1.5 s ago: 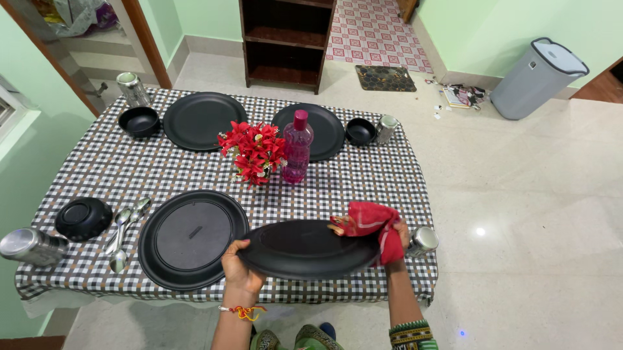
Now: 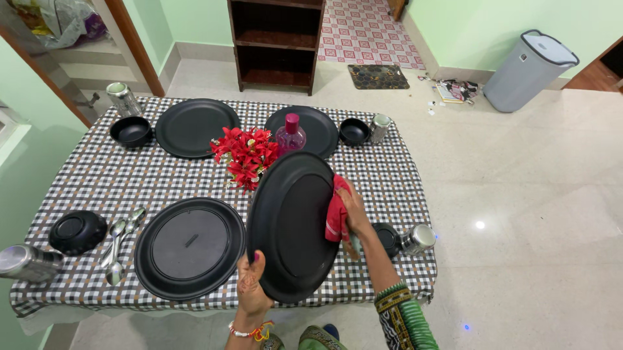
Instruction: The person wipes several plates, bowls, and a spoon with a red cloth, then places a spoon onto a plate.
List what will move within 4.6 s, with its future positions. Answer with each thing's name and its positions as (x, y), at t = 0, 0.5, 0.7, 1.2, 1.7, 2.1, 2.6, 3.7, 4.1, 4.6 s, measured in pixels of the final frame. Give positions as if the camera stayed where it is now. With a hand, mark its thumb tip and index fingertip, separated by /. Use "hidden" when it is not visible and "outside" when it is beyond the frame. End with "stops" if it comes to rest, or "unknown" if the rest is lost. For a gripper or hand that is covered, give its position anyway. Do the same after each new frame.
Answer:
black plate: (293, 227) (300, 232) (299, 217) (304, 222) (313, 234) (332, 251) (290, 235) (303, 262) (321, 255) (302, 244)
red patterned cloth: (339, 212) (356, 236) (342, 255) (355, 244) (363, 247) (315, 244) (312, 254) (355, 256) (310, 238) (304, 266)
left hand: (269, 272)/(265, 257) (250, 232)/(262, 234) (266, 233)/(277, 242) (260, 235)/(273, 247) (259, 223)/(277, 226) (293, 247)/(308, 246) (255, 237)/(270, 249) (250, 257)/(259, 239) (279, 252)/(279, 237) (266, 248)/(269, 234)
right hand: (340, 188)/(333, 178) (361, 218)/(351, 213) (357, 233)/(343, 231) (368, 225)/(364, 220) (371, 227)/(369, 219) (308, 260)/(304, 227) (303, 256)/(304, 225) (359, 258)/(346, 244) (296, 248)/(290, 219) (291, 274)/(287, 242)

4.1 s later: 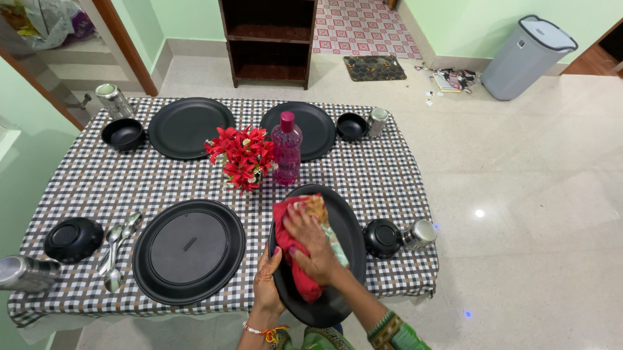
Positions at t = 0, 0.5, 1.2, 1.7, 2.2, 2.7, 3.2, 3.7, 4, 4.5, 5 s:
black plate: (319, 255) (300, 244) (306, 243) (289, 242) (296, 234) (303, 217) (298, 202) (311, 216) (301, 204) (298, 211) (307, 226)
red patterned cloth: (307, 238) (301, 267) (292, 246) (307, 264) (336, 221) (345, 249) (331, 249) (346, 244) (339, 250) (333, 257) (341, 251)
left hand: (276, 253)/(276, 237) (263, 250)/(265, 235) (272, 249)/(274, 234) (263, 247)/(258, 229) (263, 250)/(258, 229) (266, 232)/(262, 227) (298, 248)/(304, 242) (274, 242)/(275, 236) (260, 239)/(272, 231) (285, 254)/(266, 242) (266, 238)/(280, 228)
right hand: (293, 249)/(286, 220) (289, 276)/(284, 244) (284, 253)/(279, 218) (300, 261)/(300, 232) (343, 193)/(337, 189) (353, 226)/(346, 226) (345, 226)/(342, 225) (360, 227)/(358, 226) (348, 228)/(348, 228) (348, 236)/(348, 234) (352, 233)/(365, 223)

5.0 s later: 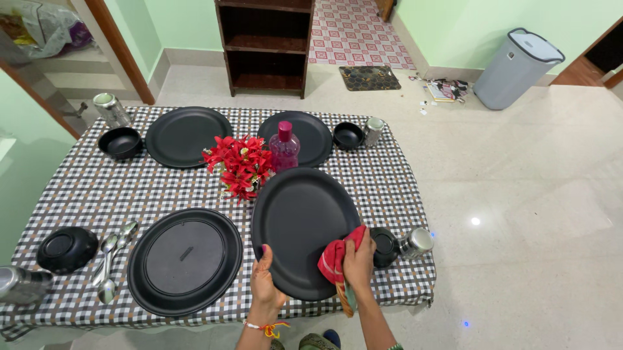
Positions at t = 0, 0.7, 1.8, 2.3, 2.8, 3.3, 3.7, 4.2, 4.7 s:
black plate: (306, 233) (304, 248) (305, 244) (333, 268) (290, 218) (310, 217) (305, 253) (294, 243) (297, 241)
red patterned cloth: (340, 259) (335, 251) (328, 243) (326, 215) (318, 272) (340, 266) (355, 279) (329, 313) (358, 313)
left hand: (265, 246)/(279, 236) (266, 264)/(281, 269) (275, 256)/(282, 274) (305, 267)/(310, 269) (285, 266)/(279, 253) (293, 251)/(284, 241) (258, 241)/(271, 244) (261, 256)/(270, 256) (273, 264)/(283, 277)
right hand: (350, 240)/(363, 230) (325, 238)/(343, 216) (321, 231)/(328, 208) (311, 202)/(302, 186) (335, 253)/(323, 248) (358, 252)/(350, 246) (361, 257)/(360, 252) (328, 288)/(331, 286) (369, 281)/(360, 279)

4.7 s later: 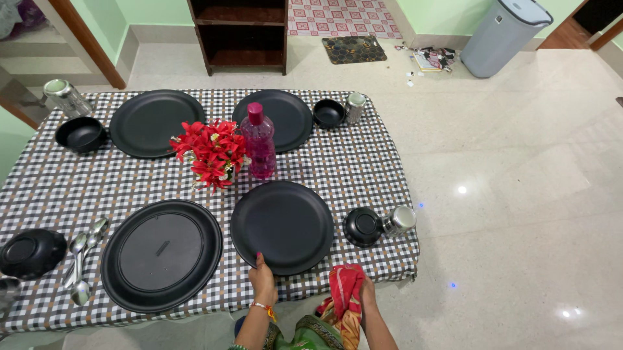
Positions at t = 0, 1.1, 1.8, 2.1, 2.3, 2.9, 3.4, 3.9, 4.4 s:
red patterned cloth: (345, 297) (408, 303) (361, 247) (360, 220) (359, 192) (364, 219) (380, 180) (370, 233) (380, 227)
small black bowl: (362, 227) (379, 221) (364, 199) (339, 223) (337, 211) (371, 157) (365, 200) (376, 176) (353, 202)
left hand: (258, 252)/(270, 264) (385, 249)/(374, 210) (355, 219)/(356, 192) (336, 210)/(353, 220) (329, 201)/(326, 198) (365, 200)/(362, 151) (344, 188)/(353, 196) (378, 202)/(355, 167) (313, 195)/(326, 197)
right hand: (355, 264)/(346, 262) (436, 286)/(422, 278) (371, 233)/(358, 226) (350, 246)/(341, 236) (346, 220)/(339, 213) (366, 195)/(355, 184) (367, 208)/(360, 203) (376, 206)/(355, 202) (369, 218)/(360, 199)

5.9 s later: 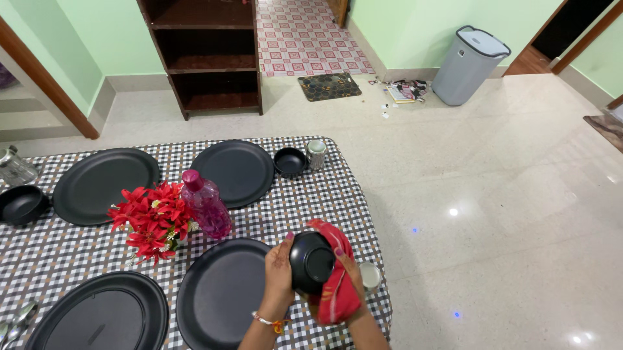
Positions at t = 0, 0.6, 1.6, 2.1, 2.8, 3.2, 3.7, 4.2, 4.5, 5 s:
red patterned cloth: (337, 275) (336, 278) (331, 252) (325, 240) (319, 267) (327, 270) (339, 283) (335, 314) (353, 310) (385, 315)
small black bowl: (312, 262) (314, 258) (328, 278) (315, 270) (299, 260) (301, 266) (308, 285) (312, 283) (302, 268) (323, 271)
left hand: (288, 237)/(299, 252) (285, 253)/(293, 250) (312, 262)/(319, 270) (314, 262)/(317, 258) (302, 249)/(287, 252) (303, 268)/(298, 237) (307, 262)/(315, 267) (322, 293)/(311, 256) (288, 259)/(294, 253) (309, 269)/(303, 264)
right hand: (339, 252)/(328, 246) (336, 257)/(330, 246) (339, 234)/(326, 232) (314, 257)/(306, 241) (318, 255)/(322, 263) (337, 249)/(332, 250) (314, 305)/(312, 301) (319, 280)/(309, 272) (359, 294)/(341, 286) (391, 293)/(375, 286)

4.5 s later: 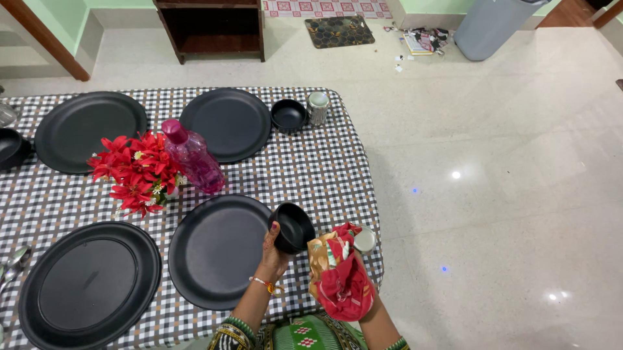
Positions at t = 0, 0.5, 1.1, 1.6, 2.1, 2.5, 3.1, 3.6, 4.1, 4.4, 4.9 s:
black plate: (223, 251) (223, 251) (223, 251) (232, 250) (237, 247) (236, 246) (232, 247) (235, 252) (229, 251) (236, 260) (229, 262)
red patterned cloth: (340, 272) (372, 278) (360, 270) (290, 246) (223, 251) (213, 233) (221, 244) (191, 250) (215, 227) (229, 281) (202, 286)
small black bowl: (291, 228) (315, 232) (325, 224) stops
left hand: (277, 219)/(285, 212) (300, 229)/(295, 223) (306, 243)/(301, 240) (198, 282)/(168, 285) (188, 284)/(178, 278) (185, 281)/(179, 279) (175, 278)/(176, 280) (174, 266)/(176, 273) (182, 265)/(177, 252) (179, 271)/(191, 262) (171, 272)/(185, 266)
right hand: (347, 258)/(329, 249) (380, 258)/(365, 250) (375, 248)/(359, 245) (306, 237)/(297, 228) (200, 272)/(231, 229) (205, 255)/(211, 228) (202, 266)/(228, 264) (172, 264)/(178, 228) (199, 235)/(208, 211) (220, 291)/(217, 270) (194, 304)/(187, 280)

